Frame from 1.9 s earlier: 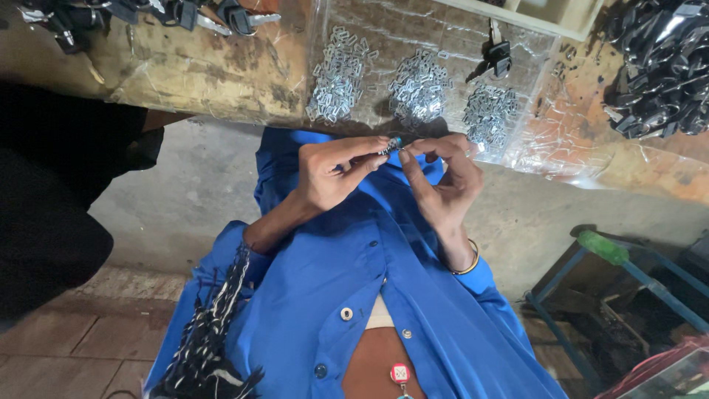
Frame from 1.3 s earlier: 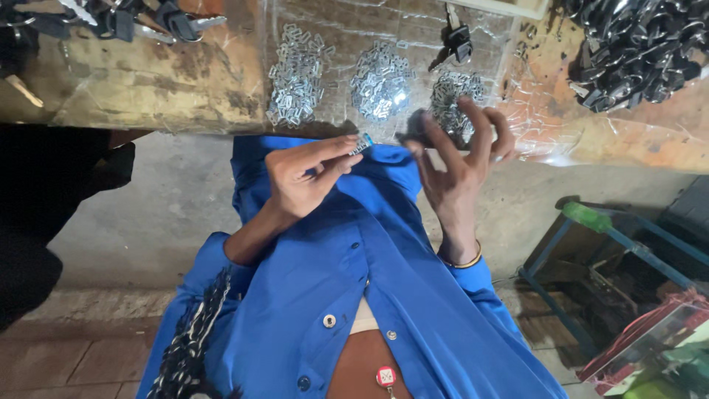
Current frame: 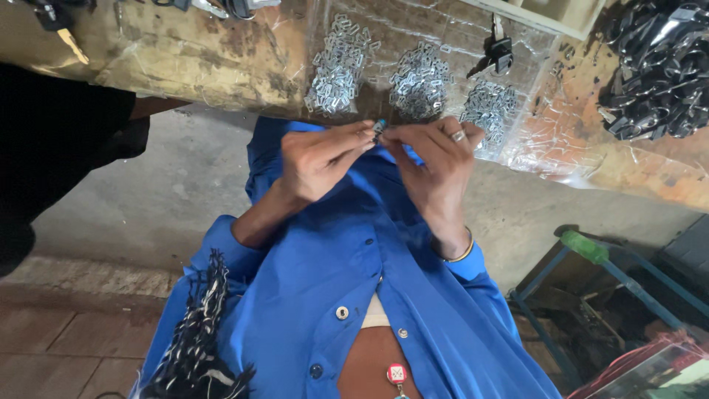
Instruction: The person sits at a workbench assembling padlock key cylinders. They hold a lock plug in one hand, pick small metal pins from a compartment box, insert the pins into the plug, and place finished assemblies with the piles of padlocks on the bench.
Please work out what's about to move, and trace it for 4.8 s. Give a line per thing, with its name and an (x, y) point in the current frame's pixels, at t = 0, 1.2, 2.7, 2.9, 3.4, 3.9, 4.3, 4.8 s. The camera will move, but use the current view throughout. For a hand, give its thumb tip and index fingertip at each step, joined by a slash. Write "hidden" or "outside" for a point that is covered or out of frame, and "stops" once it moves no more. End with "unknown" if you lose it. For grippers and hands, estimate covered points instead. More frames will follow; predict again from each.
metal lock plug with blue end: (378, 129) (368, 121) (378, 134) (380, 130) (382, 130) (389, 128) (388, 129) (395, 134)
left hand: (364, 143)/(364, 130) (359, 140)/(354, 125) (366, 147)/(368, 131) (367, 146)/(366, 131) (370, 145)/(371, 130) (377, 146)/(377, 129) (377, 147)/(375, 131) (377, 152)/(379, 138)
right hand: (384, 139)/(392, 127) (370, 127)/(371, 107) (402, 146)/(417, 129) (406, 149)/(427, 129) (427, 137)/(439, 135) (425, 151)/(435, 147) (401, 147)/(403, 137) (393, 150)/(411, 142)

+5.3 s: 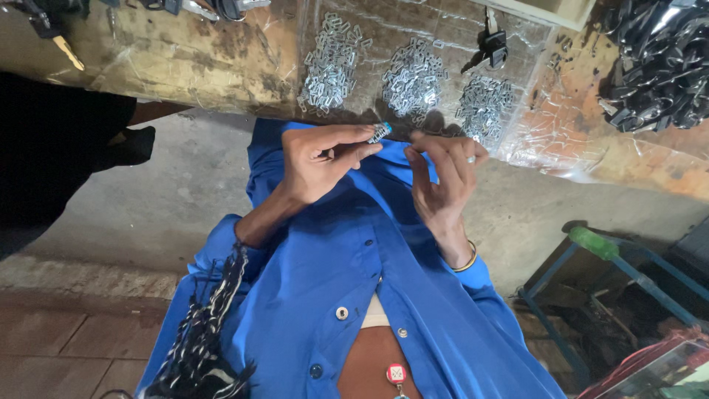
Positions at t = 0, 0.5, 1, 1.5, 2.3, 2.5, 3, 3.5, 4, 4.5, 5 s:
metal lock plug with blue end: (379, 132) (382, 132) (387, 134) (384, 130) (386, 132) (391, 136) (389, 148) (391, 148) hidden hidden hidden
black-headed key set: (491, 44) (491, 44) (491, 44) (491, 44) (491, 44) (491, 44) (499, 43) (421, 154) hidden hidden hidden
left hand: (370, 149)/(367, 131) (371, 148)/(371, 132) (374, 148)/(374, 133) (372, 144)/(371, 129) (368, 148)/(374, 136) (371, 152)/(376, 142) (387, 157)/(389, 138) (380, 149)/(384, 133) (392, 220)/(398, 185) (426, 133)/(425, 100) outside
right hand: (404, 146)/(412, 141) (387, 146)/(410, 138) (436, 146)/(450, 133) (437, 151)/(444, 139) (387, 151)/(399, 140) (386, 154)/(400, 130) (496, 63)/(514, 44) (407, 150)/(417, 135) unknown

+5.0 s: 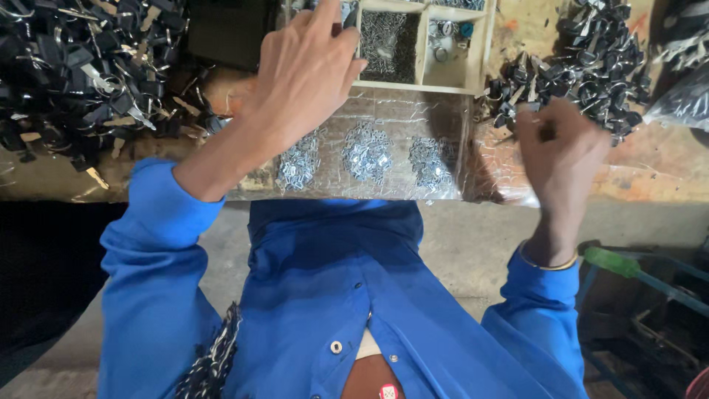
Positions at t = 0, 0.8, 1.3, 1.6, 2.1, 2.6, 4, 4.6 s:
black-headed key set: (544, 130) (425, 108) stops
metal lock plug with blue end: hidden hidden hidden (363, 14) (383, 1) (382, 9) stops
left hand: (358, 58)/(343, 41) (336, 40)/(340, 28) (341, 40)/(344, 22) (362, 15)/(356, 2) (367, 14)/outside (374, 22)/(373, 3) (372, 21)/(370, 0) (371, 19)/outside
right hand: (517, 112)/(534, 130) (409, 68)/(408, 54) (390, 37)/(393, 32) (391, 31)/(401, 28) (408, 3)/outside outside (388, 5)/outside (393, 7)/outside

